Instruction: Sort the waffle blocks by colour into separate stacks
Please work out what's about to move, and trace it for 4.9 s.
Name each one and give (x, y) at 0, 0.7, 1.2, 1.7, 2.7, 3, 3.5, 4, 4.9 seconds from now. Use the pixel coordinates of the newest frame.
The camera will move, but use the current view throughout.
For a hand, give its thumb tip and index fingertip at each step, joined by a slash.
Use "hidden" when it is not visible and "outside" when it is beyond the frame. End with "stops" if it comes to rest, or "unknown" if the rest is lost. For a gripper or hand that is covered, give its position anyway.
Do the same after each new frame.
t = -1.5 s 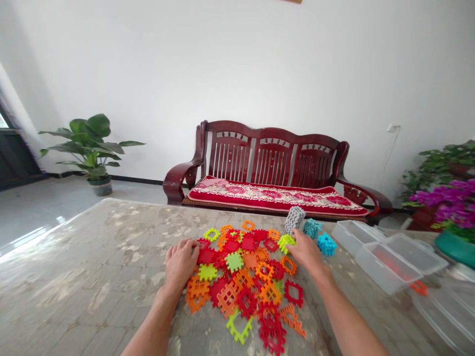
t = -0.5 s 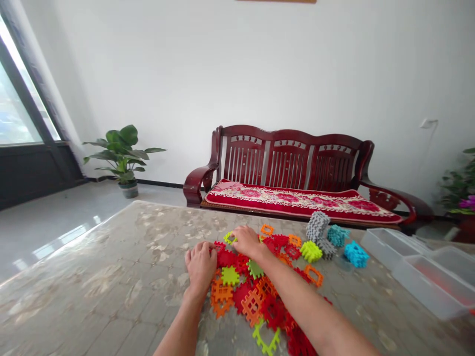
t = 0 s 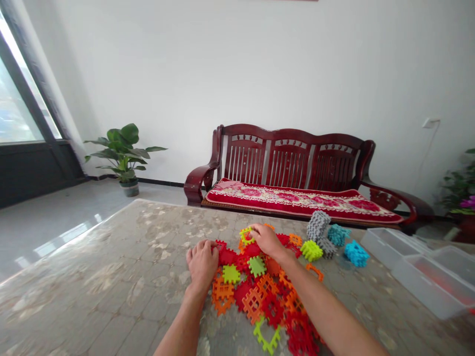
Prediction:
lime open-frame waffle block: (247, 235) (281, 249) (313, 242) (310, 246) hidden hidden hidden hidden hidden
solid lime waffle block: (231, 274) (231, 274) (231, 274) (231, 274) (231, 274) (231, 274) (231, 274) (228, 269) (282, 257)
right hand: (252, 234)/(246, 232) (279, 255)/(279, 239) (307, 245)/(313, 232) (309, 252)/(314, 237) (274, 252)/(264, 248) (265, 248)/(256, 248) (240, 278)/(238, 268) (231, 275)/(231, 273) (289, 266)/(280, 247)

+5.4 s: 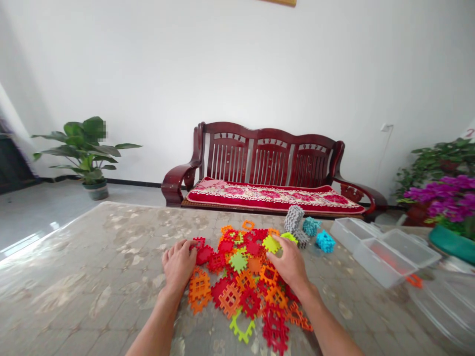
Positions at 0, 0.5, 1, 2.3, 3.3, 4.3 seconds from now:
solid lime waffle block: (272, 243) (292, 235) (289, 237) stops
lime lattice waffle block: hidden hidden hidden (242, 249) (254, 258) (252, 256)
right hand: (271, 251)/(272, 236) (291, 241)/(295, 231) (289, 242)/(295, 231) (247, 243)/(239, 244) (253, 265)/(253, 244) (254, 264)/(252, 245)

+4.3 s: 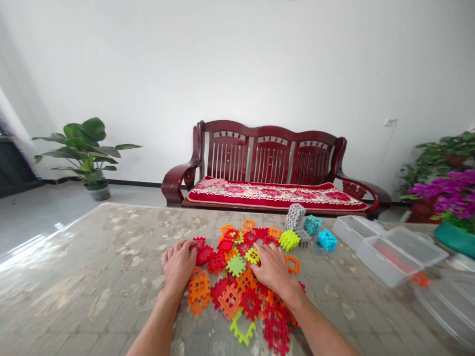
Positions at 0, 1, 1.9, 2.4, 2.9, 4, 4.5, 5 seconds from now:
lime lattice waffle block: (253, 256) (291, 236) hidden hidden hidden hidden hidden hidden
stack of lime waffle blocks: (289, 240) (289, 240) (289, 240) (289, 240) (289, 240) (285, 233) (282, 227) (281, 225)
heap of mostly red and orange waffle blocks: (245, 280) (245, 280) (236, 283) (234, 280) stops
right hand: (255, 264)/(253, 245) (292, 239)/(296, 225) (261, 271)/(255, 262) (253, 231)/(258, 223) (247, 245)/(246, 235) (287, 251)/(280, 248) (282, 242)/(278, 242) (278, 247)/(275, 238)

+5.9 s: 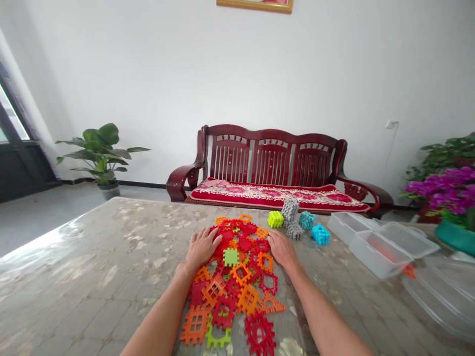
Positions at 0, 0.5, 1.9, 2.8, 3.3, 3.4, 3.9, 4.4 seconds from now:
heap of mostly red and orange waffle blocks: (233, 274) (236, 274) (238, 275) (240, 269) (241, 262) (240, 260) (237, 253) (237, 254)
left hand: (218, 238)/(218, 230) (225, 239)/(224, 230) (219, 264)/(221, 247) (226, 314)/(229, 291) (227, 283)/(224, 287) (228, 274)/(225, 277) (224, 233)/(224, 240) (245, 309)/(244, 264)
right hand: (269, 236)/(266, 234) (271, 234)/(267, 237) (268, 265)/(267, 244) (251, 317)/(255, 265) (258, 287)/(258, 283) (260, 282)/(260, 280) (250, 245)/(247, 235) (274, 296)/(264, 250)

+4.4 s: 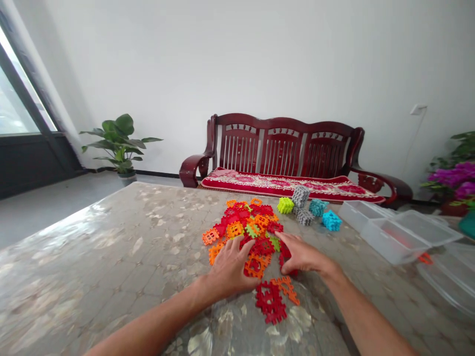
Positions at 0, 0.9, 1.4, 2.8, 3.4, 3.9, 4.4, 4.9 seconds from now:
heap of mostly red and orange waffle blocks: (249, 234) (248, 230) (246, 230) (243, 228) stops
bunch of red waffle blocks: (270, 302) (270, 302) (270, 302) (274, 300) (273, 299) (266, 290) (260, 243) (255, 229)
orange lattice waffle block: (216, 253) (216, 253) (216, 253) (222, 260) (225, 273) (229, 273) (234, 242) hidden
left hand: (257, 280)/(255, 242) (256, 268)/(257, 251) (252, 253)/(255, 236) (225, 264)/(222, 253) (225, 293)/(230, 261) (226, 280)/(230, 268) (236, 251)/(236, 240) (248, 240)/(246, 233)
right hand: (284, 272)/(274, 232) (269, 254)/(266, 237) (263, 244)/(262, 233) (280, 315)/(276, 284) (286, 321)/(278, 290) (281, 293)/(263, 275) (258, 253)/(255, 232) (258, 218)/(258, 212)

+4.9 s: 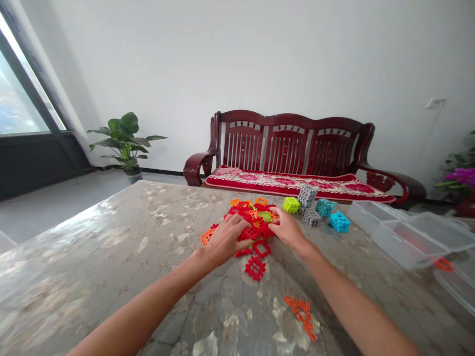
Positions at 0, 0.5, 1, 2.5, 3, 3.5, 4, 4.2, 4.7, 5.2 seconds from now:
solid light green waffle block: (266, 216) (266, 216) (266, 216) (266, 216) (267, 218) (272, 215) (295, 227) (294, 226) (291, 216) (293, 214)
orange triangular waffle blocks: (301, 313) (299, 310) (281, 257) hidden hidden hidden hidden hidden hidden hidden
red lattice waffle block: (255, 268) (257, 273) (247, 240) hidden hidden hidden hidden hidden hidden hidden
left hand: (254, 242)/(251, 234) (255, 284)/(254, 266) (246, 249)/(246, 236) (215, 214)/(218, 213) stops
right hand: (263, 218)/(264, 212) (304, 328)/(293, 295) (290, 270)/(279, 259) (271, 227)/(265, 213) (271, 222)/(264, 217) (275, 219)/(262, 209) (306, 237)/(296, 223) (297, 233)/(292, 230) (293, 226)/(287, 222) (256, 231)/(251, 222)

